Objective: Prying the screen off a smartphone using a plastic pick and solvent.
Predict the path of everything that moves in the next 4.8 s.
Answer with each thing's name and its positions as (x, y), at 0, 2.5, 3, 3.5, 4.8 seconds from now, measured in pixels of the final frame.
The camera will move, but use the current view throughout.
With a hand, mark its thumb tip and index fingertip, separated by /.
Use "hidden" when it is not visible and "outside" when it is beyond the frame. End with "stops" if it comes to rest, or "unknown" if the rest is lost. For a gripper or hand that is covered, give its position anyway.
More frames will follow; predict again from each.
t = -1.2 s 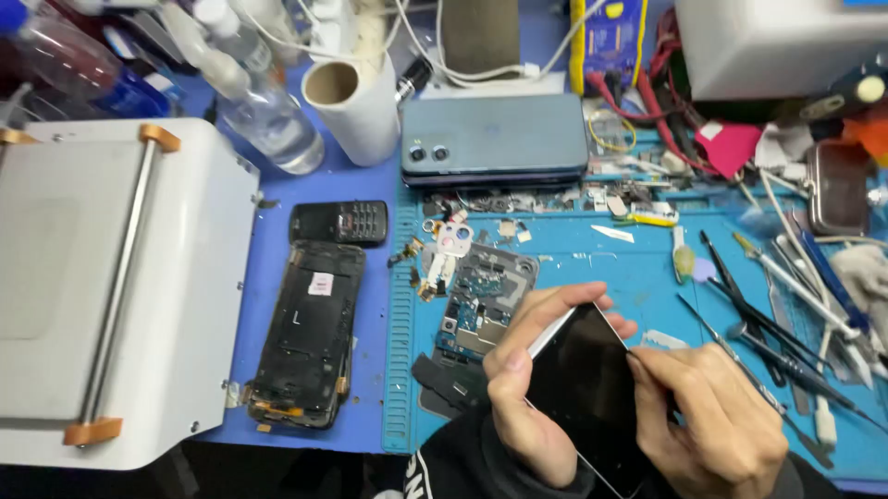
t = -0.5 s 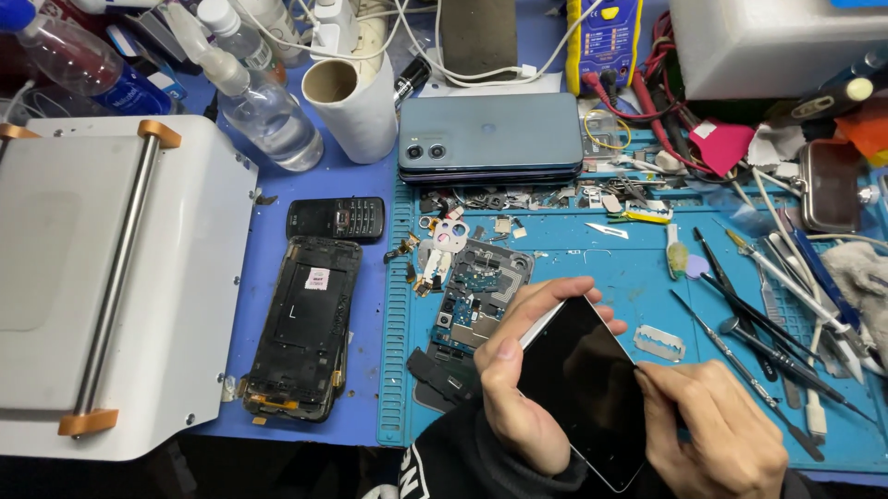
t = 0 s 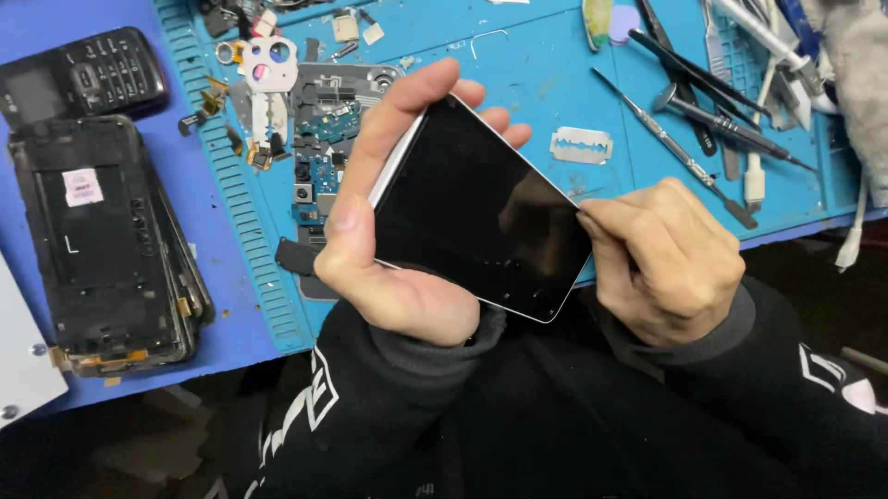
white-edged smartphone with black screen: (480, 211) hidden (466, 155) (417, 167) (481, 153)
thin black plastic pick: (579, 209) hidden (596, 199) (583, 196) (603, 207)
clear solvent spray bottle: hidden hidden outside (734, 223) hidden
left hand: (352, 195)/(446, 101) (498, 77)/(483, 12) (364, 119)/(494, 90) (297, 166)/(429, 98) (376, 105)/(493, 81)

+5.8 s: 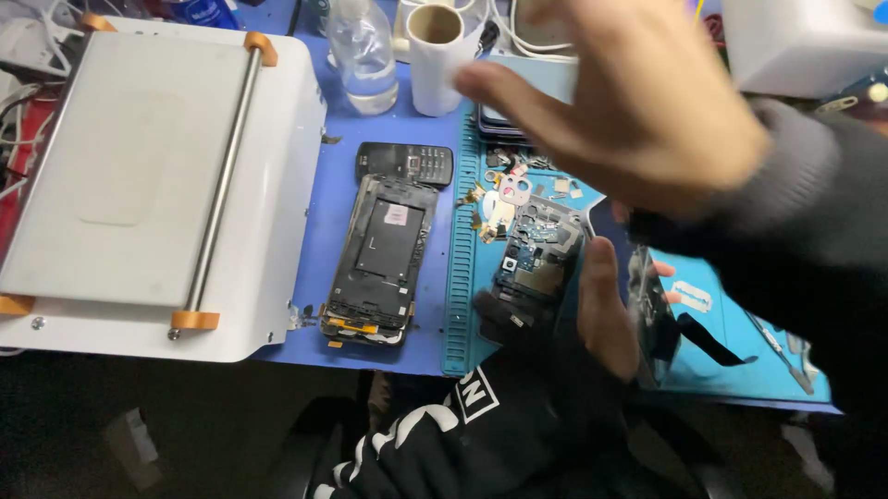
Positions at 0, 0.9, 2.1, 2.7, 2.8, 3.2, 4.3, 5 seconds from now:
white-edged smartphone with black screen: (652, 319) (633, 315) (623, 310) (628, 307) (628, 307) (622, 313) stops
thin black plastic pick: (710, 342) (723, 375) (680, 372) (677, 371) (677, 370) (677, 370) (672, 367) (670, 365)
left hand: (595, 247)/(644, 235) (548, 267)/(601, 209) (552, 267)/(616, 252) (557, 273)/(619, 260) (559, 272)/(620, 259) (549, 275)/(614, 258) (547, 271)/(606, 257) (538, 276)/(597, 237)
right hand: (490, 75)/(514, 71) (692, 364)/(704, 348) (685, 379)/(690, 366) (684, 376)/(687, 365) (684, 375)/(685, 364) (683, 374)/(686, 363) (681, 374)/(682, 363) (676, 372)/(682, 366)

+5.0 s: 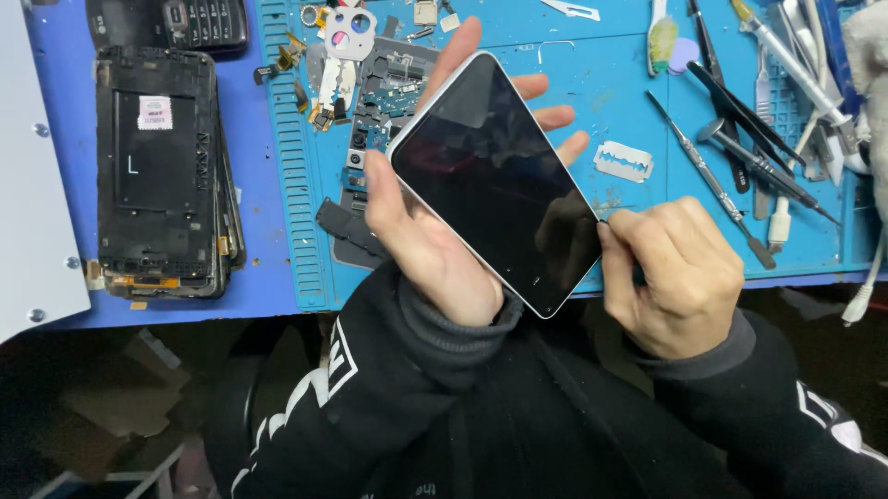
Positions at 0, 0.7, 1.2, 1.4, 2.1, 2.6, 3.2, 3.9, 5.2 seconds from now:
white-edged smartphone with black screen: (497, 184) (503, 187) (498, 183) (495, 183) (496, 191) (499, 197) (503, 220) (502, 192) (508, 197)
thin black plastic pick: (604, 222) (606, 234) (600, 222) (595, 215) (571, 155) (563, 105) (548, 78) (565, 39) (578, 175)
left hand: (342, 155)/(468, 48) (356, 188)/(487, 89) (363, 175)/(487, 80) (357, 171)/(484, 79) (383, 185)/(502, 94) (398, 203)/(520, 100) (392, 217)/(513, 74) (380, 134)/outside (401, 192)/(530, 81)
right hand: (612, 228)/(616, 223) (616, 236)/(615, 233) (615, 227)/(613, 224) (605, 216)/(604, 214) (579, 150)/(582, 159) (589, 126)/(573, 119) (560, 91)/(561, 89) (566, 62)/(583, 39) (589, 179)/(590, 172)

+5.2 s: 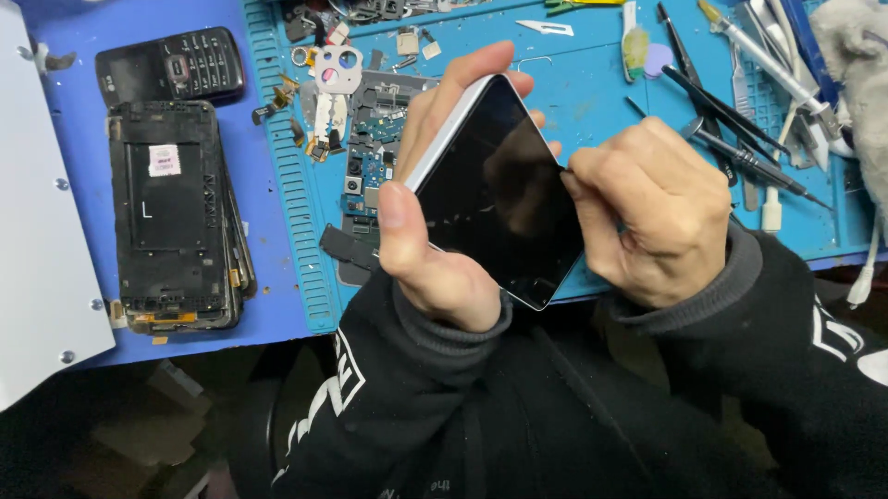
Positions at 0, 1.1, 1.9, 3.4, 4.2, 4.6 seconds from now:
white-edged smartphone with black screen: (494, 191) (496, 188) (495, 197) (493, 199) (477, 188) (475, 186)
thin black plastic pick: (565, 171) (602, 213) (584, 213) (585, 199) (564, 185) (547, 140)
left hand: (390, 188)/(508, 84) (368, 187)/(493, 93) (364, 199)/(495, 94) (355, 148)/(483, 49) (385, 123)/(502, 77) (377, 139)/(493, 83)
right hand: (576, 174)/(575, 166) (597, 213)/(603, 207) (591, 216)/(589, 210) (590, 211)/(595, 200) (572, 184)/(573, 187) (558, 138)/(558, 145)

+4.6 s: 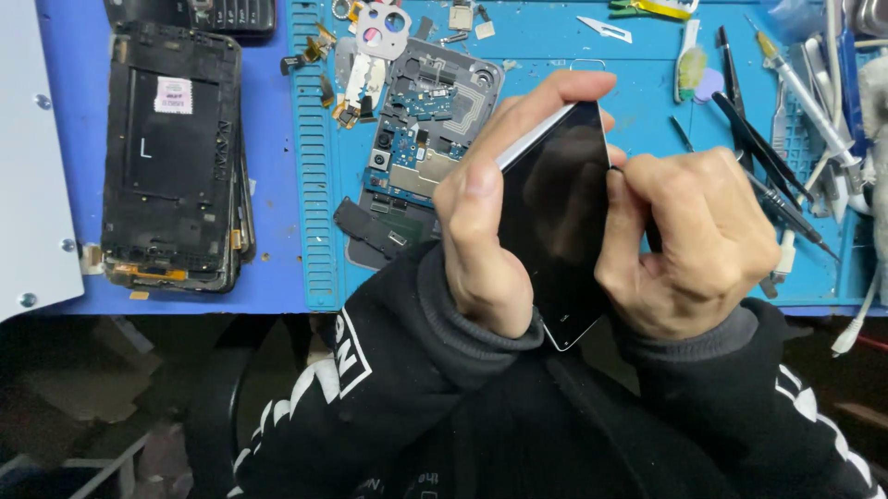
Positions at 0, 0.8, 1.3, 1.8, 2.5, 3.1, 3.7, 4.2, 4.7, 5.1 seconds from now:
white-edged smartphone with black screen: (555, 219) (543, 222) (559, 214) (555, 207) (557, 204) (552, 199) (562, 206) (565, 219) (562, 209) (522, 182)
thin black plastic pick: (615, 169) (823, 162) (652, 231) (637, 238) (634, 235) (633, 241) (630, 239) (633, 242) (634, 256) (707, 257)
left hand: (471, 157)/(586, 106) (431, 161)/(548, 111) (437, 168)/(547, 114) (431, 175)/(540, 117) (444, 176)/(546, 117) (436, 169)/(538, 106) (463, 177)/(571, 109) (475, 165)/(577, 119) (467, 177)/(563, 120) (417, 192)/(507, 83)
right hand: (624, 168)/(628, 178) (812, 190)/(798, 180) (646, 234)/(663, 219) (641, 239)/(654, 232) (636, 242)/(648, 225) (640, 244)/(650, 236) (637, 233)/(646, 240) (639, 237)/(648, 236) (641, 252)/(647, 252) (698, 256)/(708, 258)

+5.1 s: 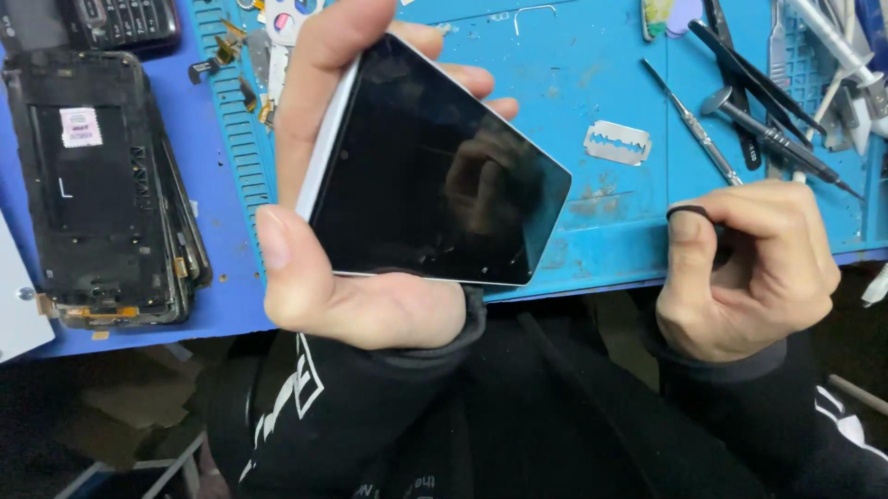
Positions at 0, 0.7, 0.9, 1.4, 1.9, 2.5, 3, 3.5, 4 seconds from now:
white-edged smartphone with black screen: (433, 173) (484, 204) (456, 220) (467, 234) (428, 221) (420, 218) (417, 222) (414, 231) (420, 236)
thin black plastic pick: (694, 213) (660, 215) (661, 211) (586, 214) (550, 212) (548, 211) (546, 220) (547, 216) (544, 207)
left hand: (286, 212)/(412, 56) (327, 336)/(463, 57) (275, 352)/(433, 57) (348, 389)/(478, 56) (231, 298)/(398, 94) (224, 299)/(393, 94) (225, 288)/(393, 99) (238, 296)/(407, 102) (261, 289)/(425, 117)
right hand: (684, 213)/(695, 215) (648, 206)/(665, 215) (653, 204)/(666, 211) (590, 211)/(598, 207) (552, 213)/(562, 210) (556, 208)/(565, 207) (552, 219)/(564, 217) (557, 211)/(558, 207) (552, 193)/(550, 196)

